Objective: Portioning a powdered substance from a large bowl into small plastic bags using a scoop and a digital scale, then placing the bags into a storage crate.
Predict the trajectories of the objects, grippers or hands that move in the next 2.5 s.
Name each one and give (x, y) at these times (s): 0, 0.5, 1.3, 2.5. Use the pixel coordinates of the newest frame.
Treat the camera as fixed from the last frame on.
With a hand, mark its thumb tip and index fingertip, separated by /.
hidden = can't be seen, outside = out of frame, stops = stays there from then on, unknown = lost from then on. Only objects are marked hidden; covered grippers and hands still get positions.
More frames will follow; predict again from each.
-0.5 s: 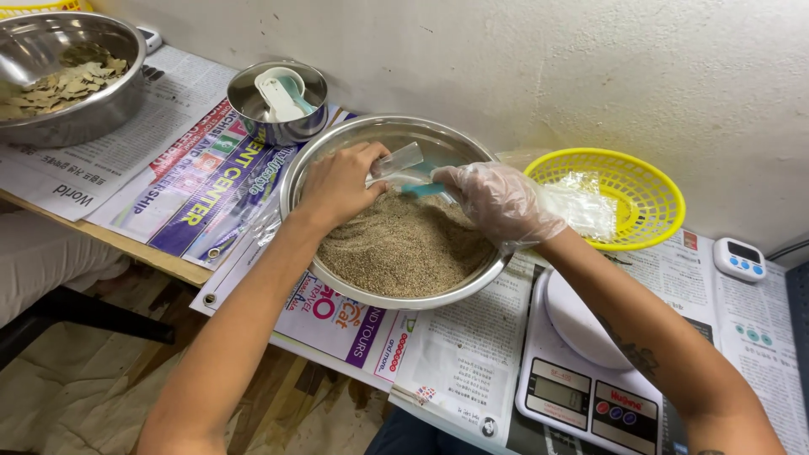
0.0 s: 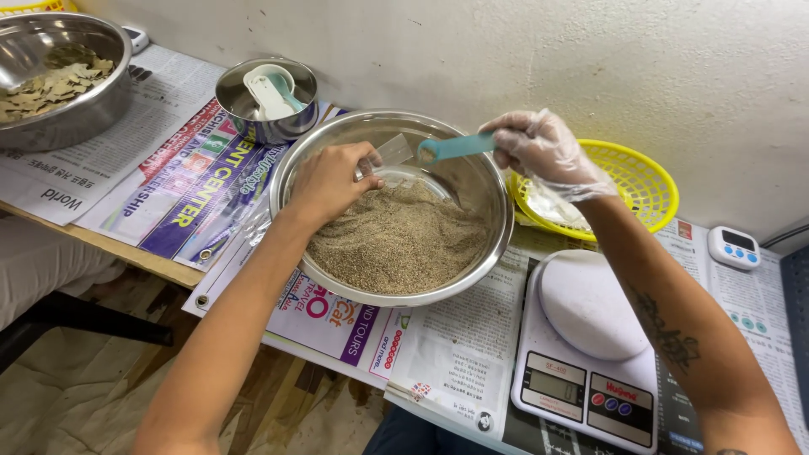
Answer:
light blue measuring spoon: (458, 147) (433, 123) (400, 90) (441, 203)
small clear plastic bag: (384, 155) (384, 153) (368, 141) (388, 102)
left hand: (381, 183)/(377, 169) (389, 160)/(398, 166) (340, 114)/(395, 148) (393, 105)/(427, 116)
right hand: (495, 140)/(479, 132) (480, 113)/(461, 107) (453, 65)/(426, 70) (445, 210)/(449, 198)

